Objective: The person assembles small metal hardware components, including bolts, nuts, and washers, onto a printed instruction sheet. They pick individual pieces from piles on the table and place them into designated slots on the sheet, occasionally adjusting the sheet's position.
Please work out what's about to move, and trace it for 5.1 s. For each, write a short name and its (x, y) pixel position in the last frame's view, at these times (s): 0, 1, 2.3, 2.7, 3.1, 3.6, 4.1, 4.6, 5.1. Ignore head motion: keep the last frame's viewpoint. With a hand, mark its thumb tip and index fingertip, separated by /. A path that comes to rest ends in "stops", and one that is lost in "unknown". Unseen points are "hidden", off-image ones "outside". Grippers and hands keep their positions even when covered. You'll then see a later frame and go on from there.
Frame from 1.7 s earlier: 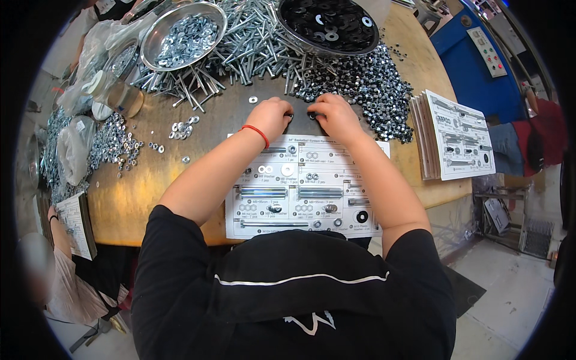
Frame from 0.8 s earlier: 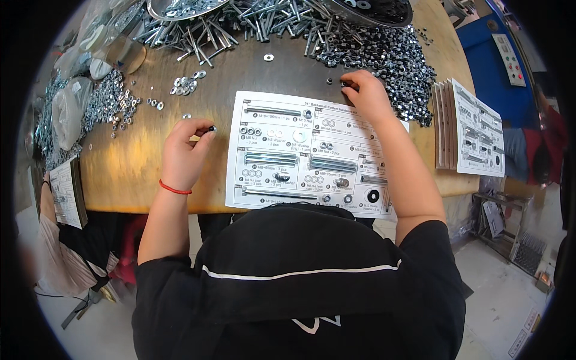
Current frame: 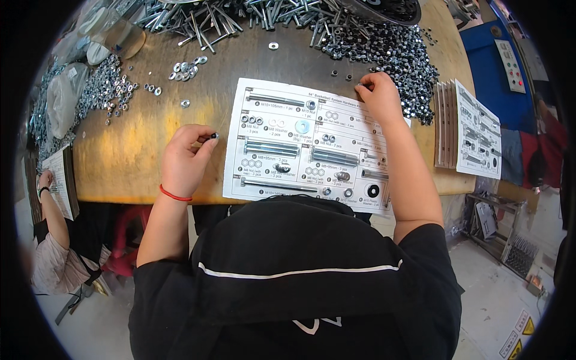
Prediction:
black cap nuts: (214, 136) (258, 164) (252, 164) stops
black cap nuts: (362, 85) (326, 80) (337, 55) (341, 68) (348, 67) (338, 112) (331, 113) stops
left hand: (212, 141)/(211, 134) (254, 167)/(259, 158) (328, 59)/(329, 53) (335, 71)/(337, 65) (344, 73)/(340, 71) (325, 117)/(326, 111) (261, 63)/(255, 50) (241, 33)/(234, 26) (238, 50)/(236, 44)
right hand: (360, 88)/(365, 80) (329, 80)/(327, 73) (335, 63)/(336, 54) (343, 74)/(345, 68) (345, 75)/(348, 68) (337, 120)/(337, 112) (342, 107)/(345, 94) (272, 33)/(267, 30) (346, 60)/(348, 55)

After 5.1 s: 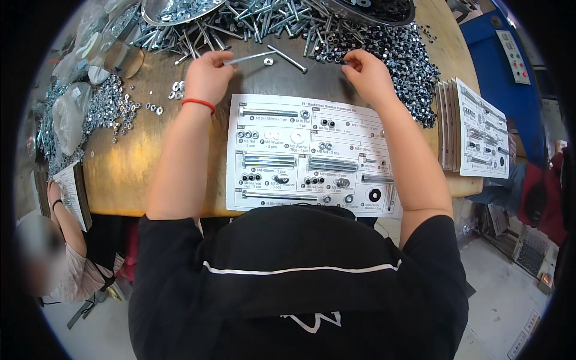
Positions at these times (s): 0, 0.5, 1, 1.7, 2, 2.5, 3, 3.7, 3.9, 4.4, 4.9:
long silver bolt: (249, 58) (278, 87) (336, 113) stops
long silver bolt: (288, 58) (291, 63) (380, 123) (373, 124) (381, 123) stops
long silver bolt: hidden hidden hidden hidden hidden hidden (267, 58) (349, 138) (350, 139) (333, 136) (333, 136)
long silver bolt: hidden hidden hidden hidden hidden (284, 24) (363, 87) (379, 143) (378, 143) (382, 147) (382, 147)
left hand: (232, 64)/(231, 59) (263, 94)/(259, 91) (318, 110)/(316, 109) (306, 91)/(304, 86) (266, 42)/(249, 44) (227, 38)/(220, 42) (279, 63)/(278, 55) (344, 140)/(343, 137) (344, 141)/(343, 138) (304, 182)/(304, 173) (302, 185)/(300, 176)
right hand: (341, 67)/(343, 61) (312, 66)/(314, 63) (399, 130)/(399, 125) (398, 129)/(400, 123) (356, 84)/(355, 73) (295, 33)/(291, 31) (385, 94)/(386, 89) (395, 149)/(395, 145) (393, 149)/(393, 145) (358, 179)/(361, 172) (348, 175)/(351, 169)

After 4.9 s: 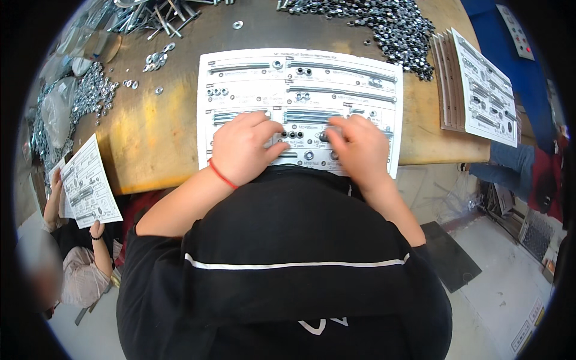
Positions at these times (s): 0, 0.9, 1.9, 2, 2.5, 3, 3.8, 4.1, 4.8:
printed hardware kit sheet: (300, 110) (301, 111) (385, 76) (434, 81) (483, 99) (475, 96) (488, 94) stops
printed hardware kit sheet: (88, 184) (88, 184) (88, 184) (88, 184) (88, 184) (88, 184) (88, 184) (119, 168) (181, 143)
left hand: (280, 143)/(276, 132) (201, 123)/(197, 107) (218, 42)/(245, 25) (306, 18)/(323, 14) (458, 73)/(456, 64) (457, 80)/(450, 73) (91, 182)/(84, 189) (96, 212)/(99, 208) (146, 206)/(147, 209)
right hand: (334, 130)/(336, 123) (398, 137)/(404, 125) (486, 131)/(495, 118) (507, 133)/(513, 125) (528, 123)/(531, 123) (519, 116)/(521, 116) (222, 123)/(205, 97) (154, 126)/(149, 98) (264, 59)/(262, 34)

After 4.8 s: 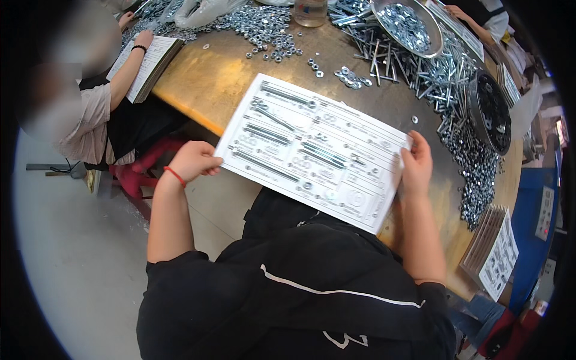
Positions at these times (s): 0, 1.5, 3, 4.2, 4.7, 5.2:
printed hardware kit sheet: (315, 151) (386, 185) stops
small silver washers: hidden hidden (336, 83) (369, 190) (364, 190) hidden
left hand: (221, 160)/(218, 162) (345, 168)/(350, 159) (327, 89)/(322, 89) (342, 118)/(345, 108) (313, 98)/(310, 89) (329, 87)/(329, 80)
right hand: (402, 150)/(411, 132) (375, 191)/(380, 180) (339, 88)/(347, 88) (374, 199)/(372, 195) (379, 161)/(375, 149) (344, 82)/(348, 83)

